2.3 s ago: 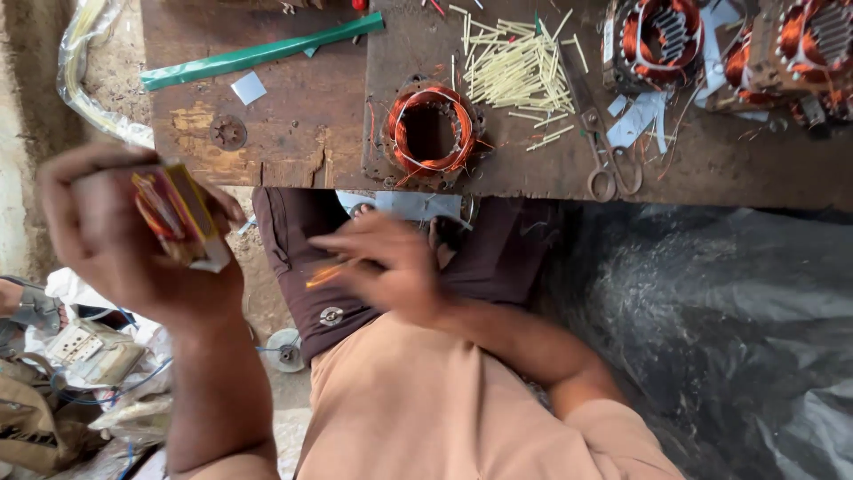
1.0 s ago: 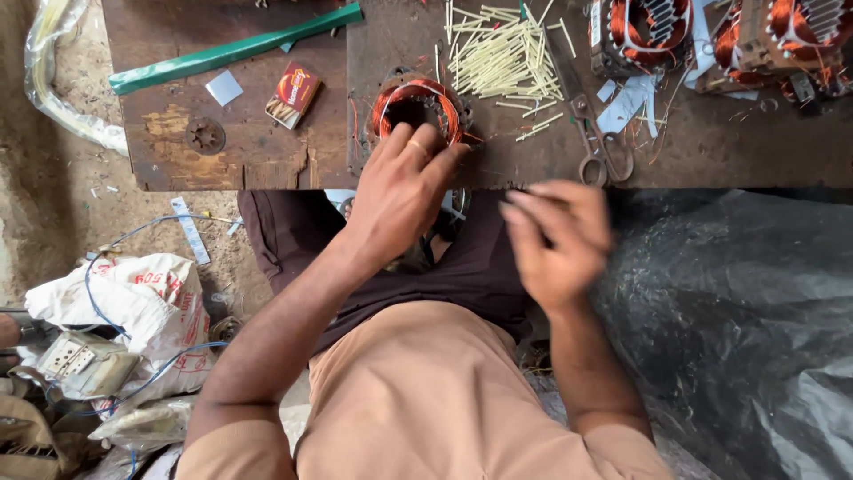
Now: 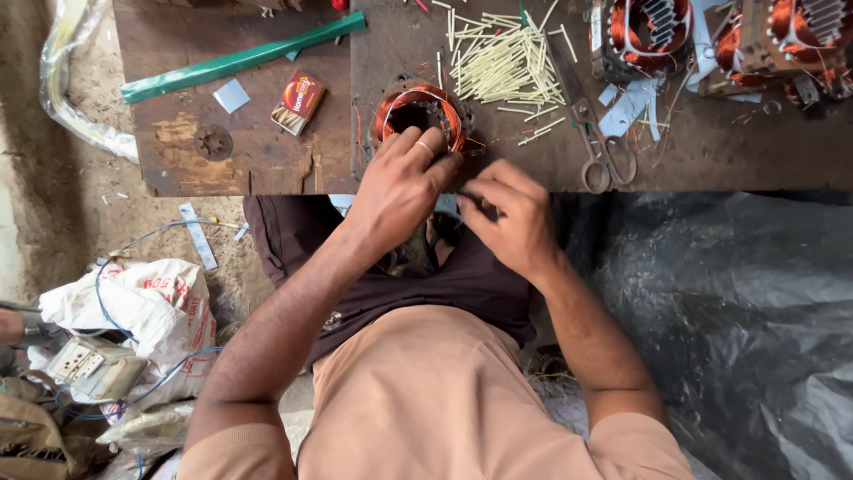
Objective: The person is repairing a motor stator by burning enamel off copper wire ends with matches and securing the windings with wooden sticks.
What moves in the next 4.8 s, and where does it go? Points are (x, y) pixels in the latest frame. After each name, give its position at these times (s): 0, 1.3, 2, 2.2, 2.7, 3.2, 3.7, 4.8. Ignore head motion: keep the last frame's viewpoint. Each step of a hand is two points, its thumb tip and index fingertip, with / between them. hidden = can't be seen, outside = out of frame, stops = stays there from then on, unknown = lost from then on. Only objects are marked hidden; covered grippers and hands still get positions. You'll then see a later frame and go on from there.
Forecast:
left hand: (441, 180)/(455, 154) (432, 180)/(453, 154) (458, 177)/(460, 157) (449, 178)/(462, 154) (447, 182)/(461, 158) (450, 183)/(465, 156) (448, 180)/(459, 156) (454, 188)/(471, 165)
right hand: (473, 181)/(476, 175) (469, 185)/(475, 179) (489, 179)/(491, 171) (482, 180)/(482, 174) (480, 178)/(483, 170) (482, 182)/(483, 179) (509, 175)/(512, 169) (482, 183)/(486, 177)

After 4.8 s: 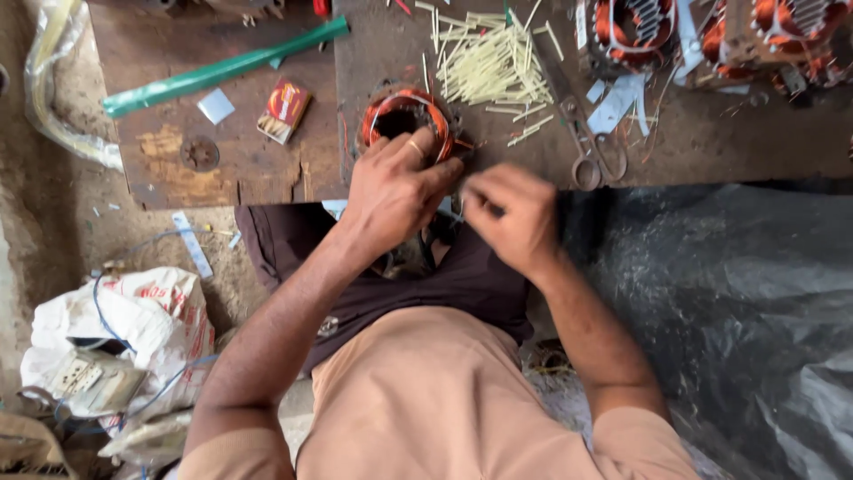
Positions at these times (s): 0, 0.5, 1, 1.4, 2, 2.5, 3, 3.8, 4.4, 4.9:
left hand: (445, 187)/(461, 163) (445, 186)/(458, 158) (462, 208)/(470, 184) (422, 242)/(350, 186) (367, 200)/(317, 151) (342, 200)/(312, 174) (394, 209)/(386, 194) (400, 205)/(395, 191) stops
right hand: (473, 181)/(477, 175) (475, 186)/(475, 179) (483, 163)/(511, 99) (474, 190)/(502, 134) (493, 173)/(506, 130) (520, 51)/(530, 51) (520, 97)/(525, 69) (518, 102)/(500, 90) (500, 76)/(478, 54) (516, 81)/(499, 70)

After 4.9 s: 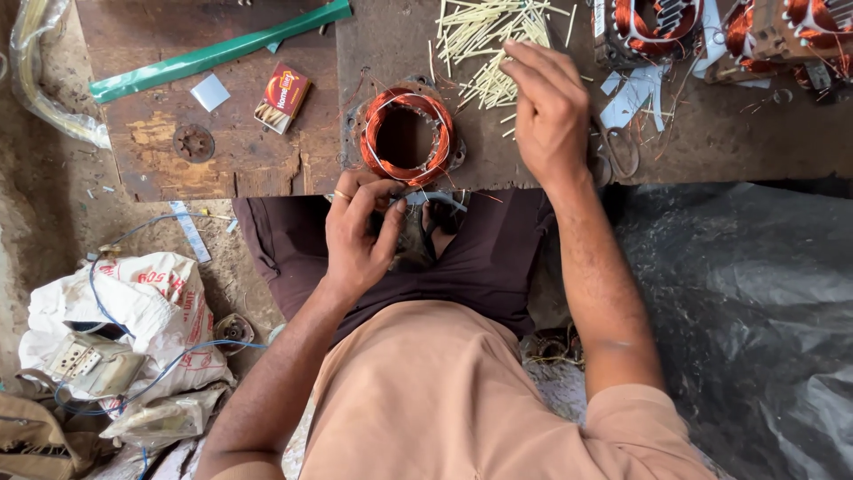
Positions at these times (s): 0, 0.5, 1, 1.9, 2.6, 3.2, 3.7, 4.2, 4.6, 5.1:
left hand: (399, 204)/(395, 187) (401, 204)/(397, 187) (400, 203)/(398, 186) (398, 204)/(394, 186) (421, 196)/(414, 179) (421, 194)/(415, 177) (417, 193)/(408, 171) (418, 193)/(403, 171) (421, 197)/(414, 178) (417, 197)/(414, 178)
right hand: (521, 74)/(504, 63) (484, 50)/(472, 29) (505, 51)/(502, 36) (467, 57)/(475, 57) (498, 147)/(498, 133) (439, 193)/(446, 186) (436, 192)/(439, 187) (440, 194)/(438, 189) (442, 195)/(442, 187) (448, 205)/(461, 179)

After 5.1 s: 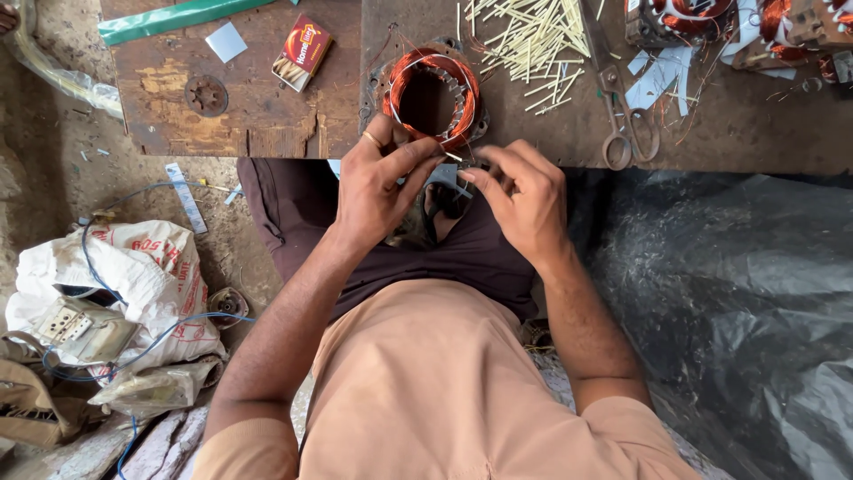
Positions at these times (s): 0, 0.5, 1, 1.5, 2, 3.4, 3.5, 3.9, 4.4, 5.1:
left hand: (437, 164)/(436, 143) (428, 169)/(415, 161) (475, 194)/(483, 200) (465, 202)/(459, 185) (436, 141)/(461, 111) (430, 110)/(433, 96) (360, 115)/(370, 96) (435, 162)/(429, 114) (434, 154)/(432, 105) (440, 148)/(428, 111)
right hand: (466, 175)/(482, 149) (507, 225)/(505, 216) (538, 162)/(536, 152) (509, 171)/(513, 154) (469, 191)/(486, 150) (488, 176)/(487, 172) (510, 184)/(510, 180) (514, 166)/(519, 155) (461, 149)/(466, 140) (461, 155)/(464, 142)

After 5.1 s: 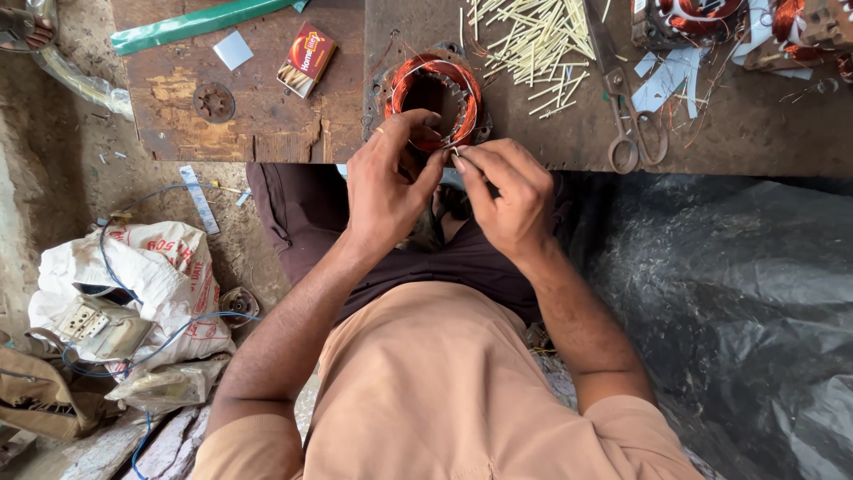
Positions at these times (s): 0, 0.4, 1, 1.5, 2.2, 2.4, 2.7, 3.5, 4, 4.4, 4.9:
copper-wound motor stator: (433, 103) (434, 103) (432, 101) (433, 102) (430, 104) (419, 111) (409, 97) stops
thin pale yellow stick: (449, 148) (448, 150) (446, 146) (453, 146) (363, 114) stops
left hand: (442, 153)/(429, 116) (437, 153)/(432, 115) (436, 157)/(432, 115) (441, 154)/(436, 116) (417, 213)/(381, 172) (415, 183)/(347, 122) (380, 177)/(379, 174) (430, 182)/(427, 167) (410, 180)/(418, 171) (443, 200)/(453, 209) (424, 164)/(425, 117)
right hand: (463, 159)/(466, 147) (454, 156)/(469, 154) (462, 163)/(479, 147) (471, 138)/(481, 132) (496, 142)/(492, 112) (460, 196)/(456, 177) (499, 165)/(491, 144) (462, 179)/(465, 171) (469, 215)/(474, 213) (476, 193)/(467, 181) (478, 187)/(471, 188)

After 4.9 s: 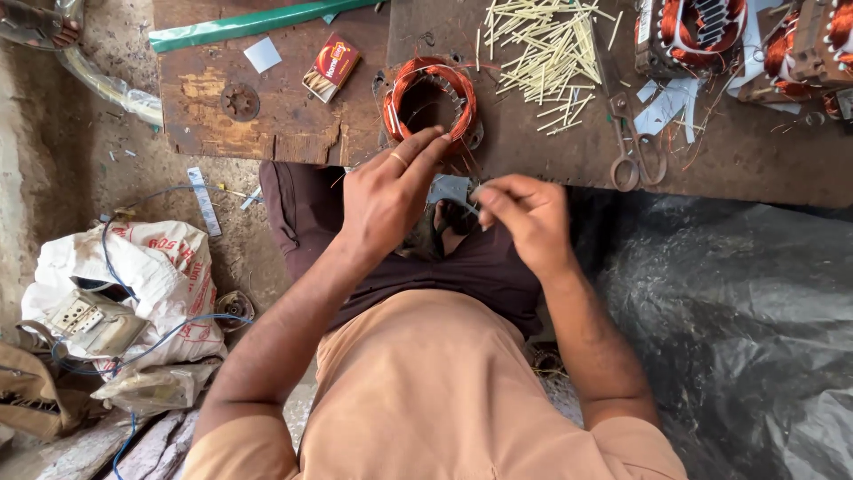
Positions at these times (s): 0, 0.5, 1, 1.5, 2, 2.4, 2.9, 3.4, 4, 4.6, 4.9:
left hand: (436, 170)/(441, 125) (427, 180)/(467, 135) (452, 138)/(452, 126) (398, 200)/(368, 161) (409, 176)/(404, 167) (440, 167)/(455, 180) (455, 195)/(451, 182) (444, 186)/(460, 188) (467, 219)/(466, 213) (429, 175)/(467, 132) (459, 186)/(483, 166)
right hand: (487, 195)/(479, 196) (484, 220)/(482, 219) (488, 224)/(490, 225) (471, 166)/(476, 131) (477, 163)/(466, 137) (474, 181)/(478, 170) (475, 181)/(479, 176) (488, 234)/(486, 230) (477, 175)/(472, 172) (509, 224)/(508, 223) (522, 215)/(519, 215)

